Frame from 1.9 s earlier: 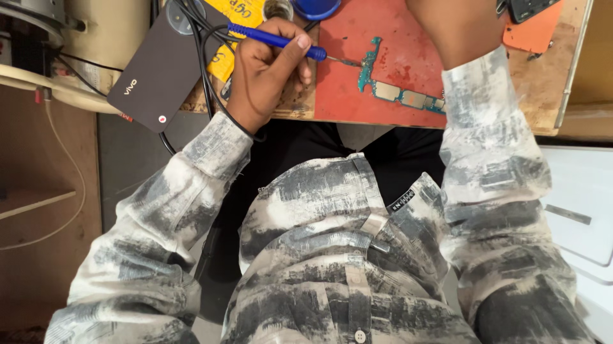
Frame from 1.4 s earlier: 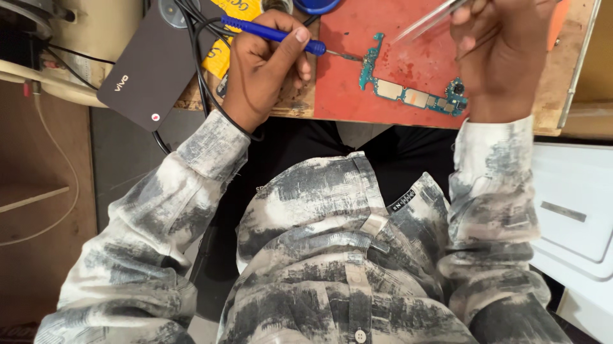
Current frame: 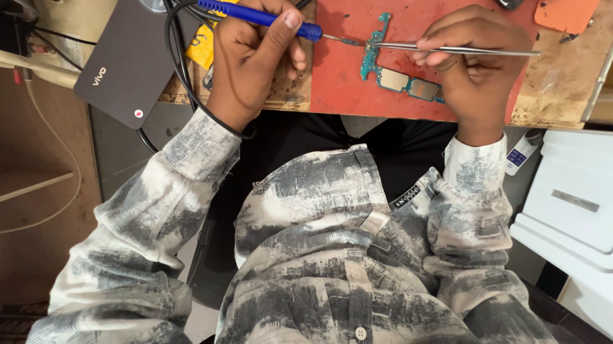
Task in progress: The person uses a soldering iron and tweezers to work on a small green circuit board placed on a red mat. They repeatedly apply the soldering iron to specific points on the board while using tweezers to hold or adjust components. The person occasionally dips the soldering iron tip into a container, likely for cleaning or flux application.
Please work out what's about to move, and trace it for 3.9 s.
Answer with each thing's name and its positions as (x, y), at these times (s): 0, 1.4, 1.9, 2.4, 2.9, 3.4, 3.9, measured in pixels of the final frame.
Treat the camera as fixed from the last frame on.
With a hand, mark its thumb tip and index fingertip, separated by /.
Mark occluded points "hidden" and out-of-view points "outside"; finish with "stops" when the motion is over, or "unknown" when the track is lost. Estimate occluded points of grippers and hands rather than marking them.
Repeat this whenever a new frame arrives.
blue soldering iron: (264, 20) (269, 17) (270, 17) (272, 18) (306, 28) stops
left hand: (292, 16)/(301, 28) (294, 14)/(302, 47) (294, 15)/(304, 45) (294, 14)/(304, 41) (295, 16)/(305, 47) stops
right hand: (432, 44)/(427, 48) (424, 46)/(424, 52) (428, 50)/(426, 51) (442, 49)/(425, 54) (430, 54)/(424, 55) (429, 52)/(428, 55) (433, 59)/(425, 57)

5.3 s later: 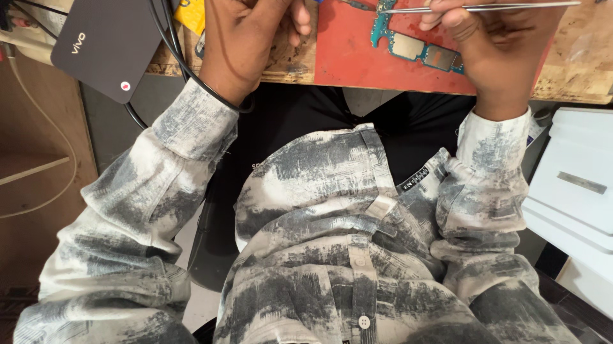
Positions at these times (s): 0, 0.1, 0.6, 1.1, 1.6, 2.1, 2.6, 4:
blue soldering iron: (352, 4) (353, 4) (356, 5) (361, 7) (359, 6) (357, 6) (354, 5) outside
metal tweezers: (479, 8) (479, 8) (476, 8) (471, 8) (470, 8) (419, 8) (477, 8) (474, 16)
left hand: outside/(303, 11) outside/(304, 11) outside/(302, 10) outside/(302, 10) outside/(303, 11) outside/(302, 11) outside/(303, 12) outside
right hand: (454, 29)/(447, 24) (454, 28)/(447, 24) (456, 28)/(448, 25) (455, 29)/(450, 27) (456, 29)/(450, 29) (459, 28)/(455, 28) (455, 25)/(450, 27) (437, 16)/(434, 14)

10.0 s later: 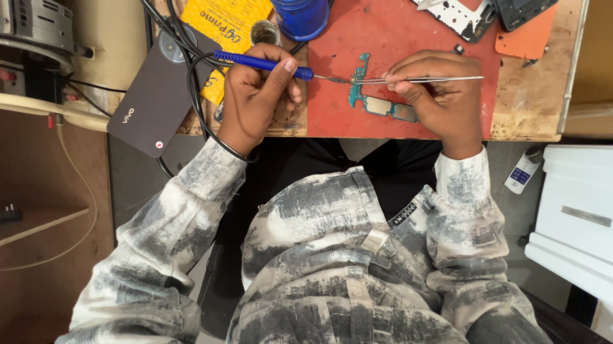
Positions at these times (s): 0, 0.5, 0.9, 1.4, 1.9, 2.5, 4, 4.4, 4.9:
right hand: (392, 83)/(393, 84) (393, 83)/(394, 84) (393, 83)/(395, 86) (395, 81)/(397, 86) (395, 81)/(396, 84) (395, 80)/(395, 83) (400, 79)/(399, 82) (402, 78)/(401, 83) (406, 75)/(405, 80)

